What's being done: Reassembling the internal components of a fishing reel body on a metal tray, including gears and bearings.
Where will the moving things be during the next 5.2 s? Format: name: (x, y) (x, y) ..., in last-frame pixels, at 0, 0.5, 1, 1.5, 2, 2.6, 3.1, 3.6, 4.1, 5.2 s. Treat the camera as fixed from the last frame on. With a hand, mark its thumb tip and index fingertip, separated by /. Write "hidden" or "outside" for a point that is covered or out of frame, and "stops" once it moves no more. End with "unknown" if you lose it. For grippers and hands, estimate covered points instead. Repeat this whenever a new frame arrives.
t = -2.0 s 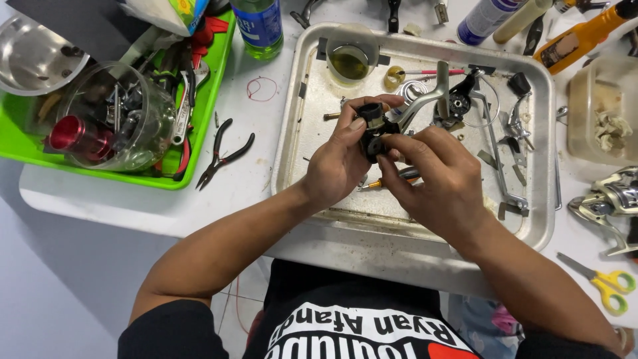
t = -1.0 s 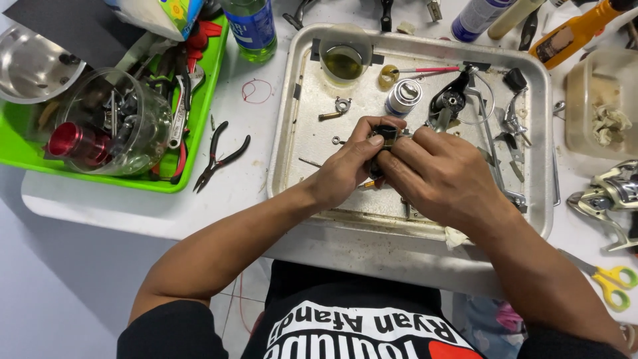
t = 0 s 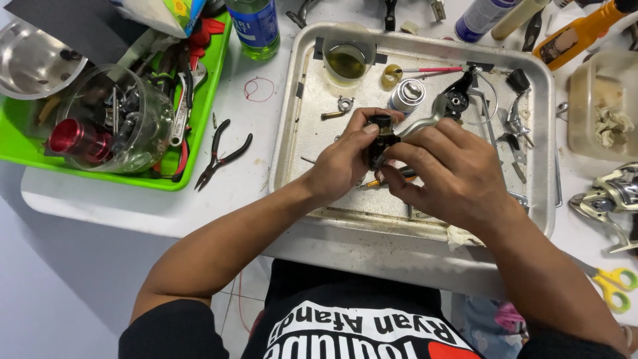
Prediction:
black reel body with silver foot: (383, 140) (334, 92) (330, 93) (330, 93) (337, 101) (366, 132) (364, 132) (364, 129) (363, 132) (381, 143)
metal tweezers: hidden (457, 182) (457, 182) (457, 182) (457, 182) (457, 182) (457, 182) (457, 182) (481, 167) (431, 152)
crumpled white tissue: (462, 236) (462, 236) (462, 236) (462, 236) (462, 236) (461, 224) (468, 219) (465, 225) stops
small grey gear: hidden (361, 160) (335, 158) (336, 163) (337, 168) stops
left hand: (372, 125)/(393, 114) (313, 82)/(331, 67) (310, 82)/(326, 65) (310, 83)/(327, 66) (319, 89)/(340, 73) (330, 97)/(373, 105) (332, 99)/(372, 105) (326, 99)/(369, 101) (330, 102)/(374, 107) (358, 121)/(386, 119)
right hand: (385, 156)/(386, 149) (365, 161)/(368, 154) (343, 165)/(342, 149) (333, 165)/(345, 165) (377, 176)/(391, 164) (474, 233)/(480, 230) (478, 220)/(477, 217) (478, 196)/(488, 181) (480, 177)/(487, 169) (403, 162)/(418, 146)

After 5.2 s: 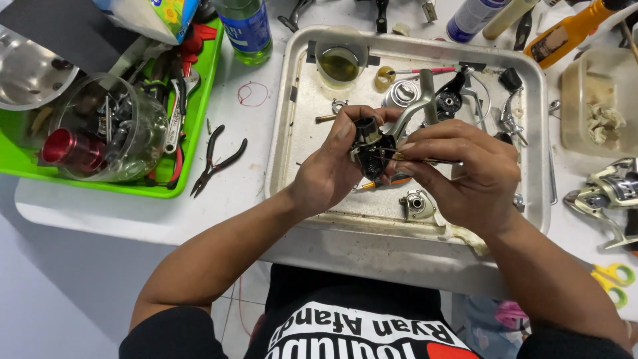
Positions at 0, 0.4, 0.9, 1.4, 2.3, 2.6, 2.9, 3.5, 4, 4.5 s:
black reel body with silver foot: (374, 148) (375, 147) (332, 108) (356, 139) (289, 96) (290, 103) (304, 111) (343, 141) (338, 148) (339, 153)
metal tweezers: (421, 159) (413, 158) (426, 136) (443, 150) (348, 141) (362, 139) (380, 137) (425, 132) (428, 131) (421, 134)
small metal pinion gear: hidden hidden hidden (386, 151) (329, 99) (330, 105) (338, 111) (369, 136) (370, 142) (371, 147)
left hand: (350, 127)/(378, 124) (351, 125)/(377, 124) (358, 126)/(345, 98) (382, 153)/(391, 146) (329, 108)/(327, 93) (330, 113)/(330, 99) (341, 118)/(335, 104) (366, 144)/(362, 128) (369, 148)/(365, 133) (366, 149)/(367, 137)
right hand: (396, 167)/(409, 150) (395, 165)/(406, 154) (429, 143)/(440, 135) (425, 155)/(437, 145) (341, 143)/(345, 135) (333, 141)/(333, 129) (351, 134)/(352, 124) (408, 139)/(417, 130) (421, 141)/(421, 127) (422, 136)/(419, 129)

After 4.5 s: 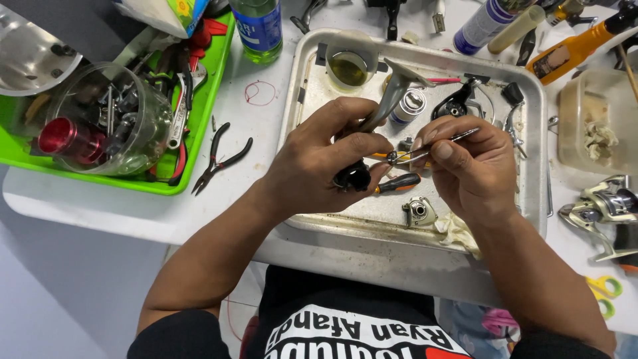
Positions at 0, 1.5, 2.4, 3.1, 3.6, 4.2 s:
black reel body with silver foot: (357, 162) (360, 163) (347, 138) (359, 156) (368, 154) (368, 156)
metal tweezers: (437, 147) (432, 140) (453, 135) (509, 173) (464, 182) (439, 184)
small metal pinion gear: (390, 158) (390, 155) (384, 144) (371, 180) (392, 178) (395, 182)
left hand: (384, 159)/(386, 148) (386, 155)/(388, 141) (387, 154)/(388, 137) (360, 184)/(382, 178) (389, 181)/(398, 174) (390, 184)/(398, 178)
right hand: (437, 149)/(435, 141) (439, 144)/(431, 135) (455, 138)/(455, 127) (480, 182)/(494, 166) (436, 188)/(455, 178) (423, 192)/(437, 179)

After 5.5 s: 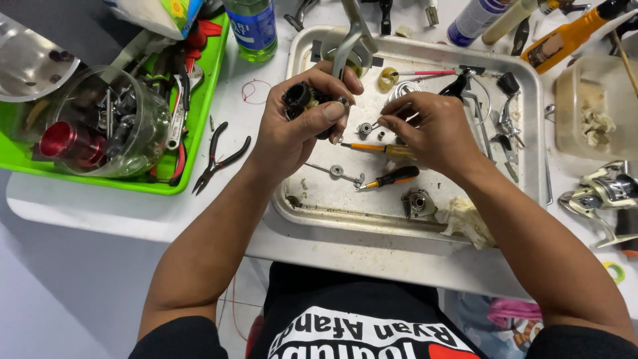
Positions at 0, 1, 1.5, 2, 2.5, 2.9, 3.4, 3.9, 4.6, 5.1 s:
black reel body with silver foot: (311, 96) (333, 107) (352, 122) (349, 121) (349, 123) (361, 142) (355, 136) (359, 136) (347, 128) (357, 140)
metal tweezers: (389, 122) (438, 115) (437, 134) (427, 147) (422, 161) (451, 160) (412, 168) (413, 170) (439, 166) (448, 162)
small metal pinion gear: (344, 103) (370, 112) (387, 126) (385, 127) (384, 132) (396, 161) (390, 154) (394, 149) (384, 143) (393, 159)
black ring-shaped collar: (365, 129) (395, 130) (399, 134) (396, 130) (395, 135) (408, 164) (408, 156) (408, 148) (397, 144) (410, 159)
left hand: (338, 110)/(346, 99) (370, 120)/(367, 110) (385, 133)/(384, 121) (382, 133)/(378, 122) (382, 140)/(378, 125) (393, 167)/(394, 151) (388, 161)/(384, 148) (386, 153)/(384, 143) (378, 146)/(374, 135) (387, 162)/(384, 150)
right hand: (381, 123)/(383, 116) (435, 120)/(432, 111) (434, 142)/(438, 132) (418, 148)/(430, 145) (423, 168)/(436, 156) (441, 174)/(445, 154) (422, 191)/(434, 183) (408, 184)/(417, 178) (441, 170)/(455, 166) (431, 167)/(443, 158)

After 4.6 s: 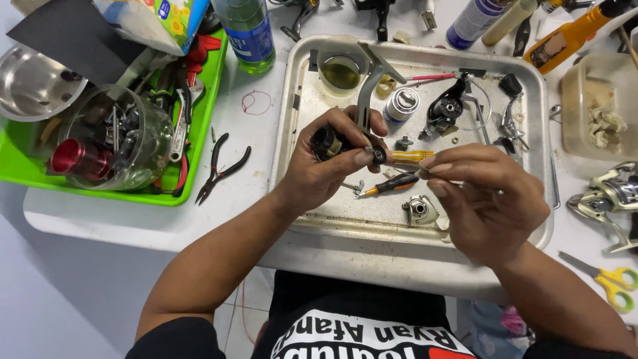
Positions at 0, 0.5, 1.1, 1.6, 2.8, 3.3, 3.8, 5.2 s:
black reel body with silver foot: (335, 139) (345, 151) (344, 138) (343, 134) (264, 91) (256, 89) stops
metal tweezers: (429, 175) (438, 169) (431, 158) (424, 167) (347, 153) hidden hidden (293, 174)
small metal pinion gear: (372, 153) (381, 168) (380, 148) (378, 143) (304, 73) (294, 68) stops
black ring-shaped collar: (379, 156) (389, 172) (386, 152) (386, 148) (350, 140) stops
left hand: (366, 156)/(362, 145) (375, 172)/(371, 160) (378, 153)/(373, 143) (373, 148)/(370, 138) (305, 83)/(295, 79) (297, 77)/(285, 75) stops
right hand: (430, 179)/(445, 174) (421, 175)/(433, 166) (426, 165)/(435, 155) (407, 166)/(418, 159) (347, 161)/(350, 152) (289, 190)/(289, 184) (289, 192)/(288, 184) (290, 175)/(291, 169)

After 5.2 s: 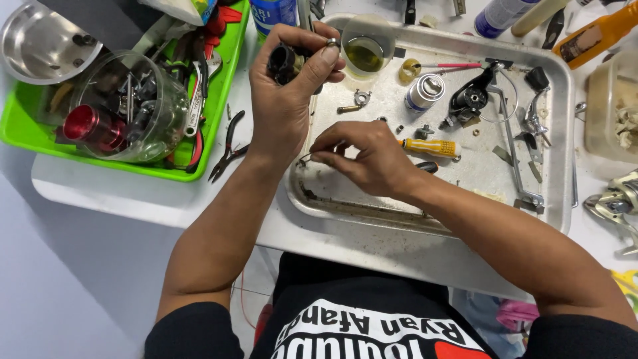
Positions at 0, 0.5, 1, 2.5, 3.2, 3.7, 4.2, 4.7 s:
black reel body with silver foot: (288, 62) (341, 97) (356, 112) (295, 72) (292, 71) (289, 69) (297, 71) (313, 87)
metal tweezers: (315, 157) (404, 113) (419, 115) (375, 139) (334, 134) (329, 170) (351, 171) (386, 173)
small metal pinion gear: (332, 43) (384, 108) (403, 119) (338, 78) (337, 75) (335, 74) (340, 76) (354, 104)
small silver ball bearing: hidden hidden (391, 124) (367, 155) stops
left hand: (334, 53)/(323, 52) (384, 112)/(376, 104) (401, 124)/(392, 114) (338, 80)/(330, 76) (336, 79)/(327, 74) (335, 79)/(324, 72) (342, 81)/(332, 75) (356, 109)/(345, 100)
right hand: (312, 157)/(313, 151) (409, 117)/(423, 115) (424, 118)/(437, 119) (375, 145)/(374, 141) (336, 124)/(340, 122) (315, 182)/(316, 180) (332, 175)/(337, 171) (370, 183)/(373, 175)

